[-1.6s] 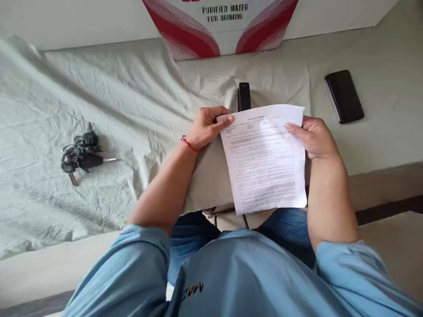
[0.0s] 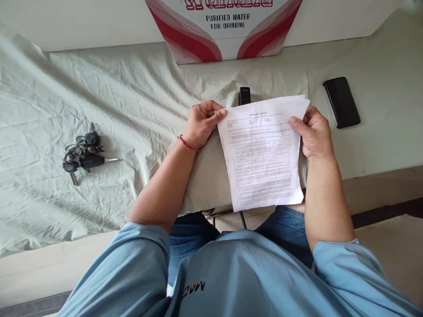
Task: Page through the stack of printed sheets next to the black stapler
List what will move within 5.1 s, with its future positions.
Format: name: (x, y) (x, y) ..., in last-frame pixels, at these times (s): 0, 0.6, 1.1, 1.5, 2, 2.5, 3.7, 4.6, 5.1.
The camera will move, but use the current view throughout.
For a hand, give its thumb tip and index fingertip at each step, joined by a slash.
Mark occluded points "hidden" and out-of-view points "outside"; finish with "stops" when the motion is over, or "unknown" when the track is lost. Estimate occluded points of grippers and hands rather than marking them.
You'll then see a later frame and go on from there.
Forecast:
stack of printed white sheets: (264, 154) (267, 138) (269, 137) (268, 138) (268, 138) (267, 139) (263, 139) (273, 125) (294, 105)
left hand: (229, 110)/(220, 117) (233, 115)/(219, 121) (232, 111)/(222, 122) (232, 112)/(221, 124) (229, 109)/(217, 123) (229, 111)/(221, 126) (230, 110)/(221, 123) (228, 110)/(221, 121) (237, 130)/(232, 120)
right hand: (288, 116)/(294, 116) (296, 112)/(305, 120) (300, 111)/(306, 117) (299, 111)/(306, 119) (310, 105)/(316, 114) (308, 104)/(313, 111) (286, 122)/(291, 117) (358, 121)/(330, 123) (314, 139)/(329, 122)

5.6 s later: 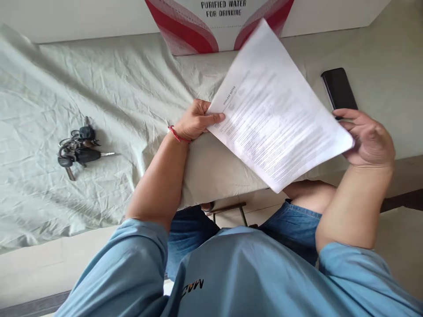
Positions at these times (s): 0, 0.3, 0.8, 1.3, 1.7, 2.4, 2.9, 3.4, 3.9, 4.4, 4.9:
stack of printed white sheets: (273, 113) (269, 143) (266, 161) (272, 167) (270, 163) (268, 160) (271, 142) (260, 126) (264, 121) (263, 121) (268, 115)
left hand: (228, 117)/(218, 123) (233, 131)/(227, 133) (236, 132)/(232, 134) (230, 120)/(233, 118) (228, 110)/(235, 101) (235, 113)/(241, 108) (225, 95)/(225, 122) (230, 95)/(229, 108) (225, 92)/(229, 112) (230, 95)/(229, 117) (223, 92)/(226, 113)
right hand: (359, 136)/(334, 117) (306, 141)/(300, 124) (281, 127)/(294, 138) (288, 131)/(296, 139) (288, 129)/(296, 137) (287, 127)/(294, 133) (300, 108)/(299, 107) (294, 108)/(304, 105) (307, 97)/(309, 97) (307, 95)/(310, 100) (320, 92)/(322, 109)

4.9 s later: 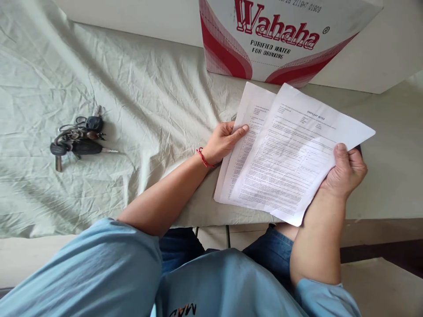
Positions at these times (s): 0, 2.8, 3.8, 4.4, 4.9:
stack of printed white sheets: (286, 152) (308, 120) (274, 169) (267, 188) (265, 196)
left hand: (253, 125)/(245, 139) (243, 144)/(239, 125) (240, 151)/(234, 144) (246, 159)/(243, 157) (247, 154)/(243, 156)
right hand: (337, 144)/(335, 159) (326, 166)/(347, 150) (348, 171)/(323, 152) (287, 158)/(285, 166) (291, 157)/(294, 167)

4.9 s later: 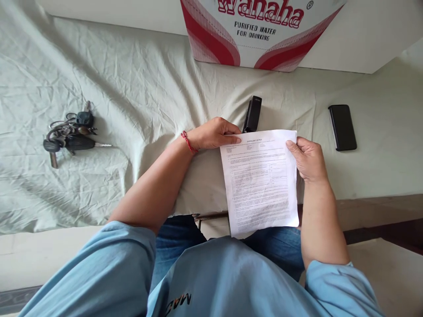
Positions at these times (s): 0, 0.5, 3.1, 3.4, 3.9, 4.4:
stack of printed white sheets: (260, 181) (265, 184) (259, 159) (264, 152) stops
left hand: (239, 141)/(236, 144) (235, 129)/(238, 124) unknown
right hand: (283, 141)/(288, 152) (283, 144)/(292, 153) (293, 133)/(292, 129) (300, 130)/(306, 127) (301, 125)/(300, 134) (307, 124)/(308, 131)

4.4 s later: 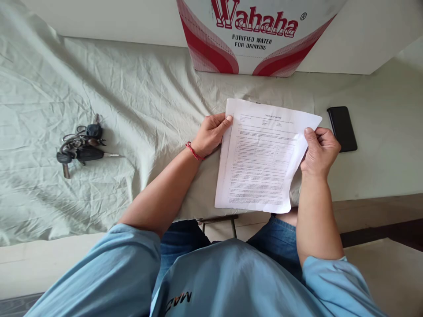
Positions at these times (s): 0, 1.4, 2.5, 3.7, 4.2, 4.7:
stack of printed white sheets: (262, 157) (251, 86) (292, 132) (265, 187) (260, 186) (263, 183)
left hand: (236, 115)/(233, 130) (197, 92)/(215, 92) (227, 130)/(223, 122) (237, 147)/(237, 148) unknown
right hand: (306, 128)/(308, 134) (288, 149)/(286, 138) (304, 153)/(308, 144) (286, 153)/(286, 159) (284, 152)/(286, 159) (288, 151)/(289, 157)

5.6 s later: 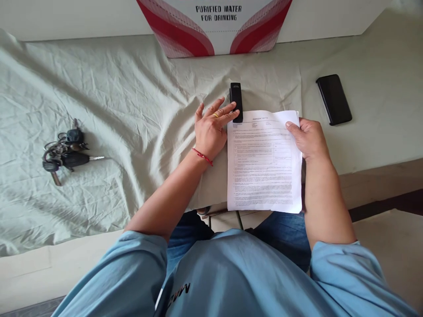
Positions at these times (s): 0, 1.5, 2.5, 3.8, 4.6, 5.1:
stack of printed white sheets: (264, 161) (261, 133) (261, 134) (257, 137) (253, 113) (236, 69)
left hand: (229, 120)/(239, 115) (220, 105)/(218, 123) (221, 106)/(219, 123) (223, 108)/(218, 125) (205, 98)/(209, 113) (184, 92)/(192, 102)
right hand: (282, 123)/(286, 131) (296, 99)/(298, 106) (301, 95)/(304, 99) (297, 98)/(300, 106) (276, 130)/(280, 112) (291, 124)/(296, 116)

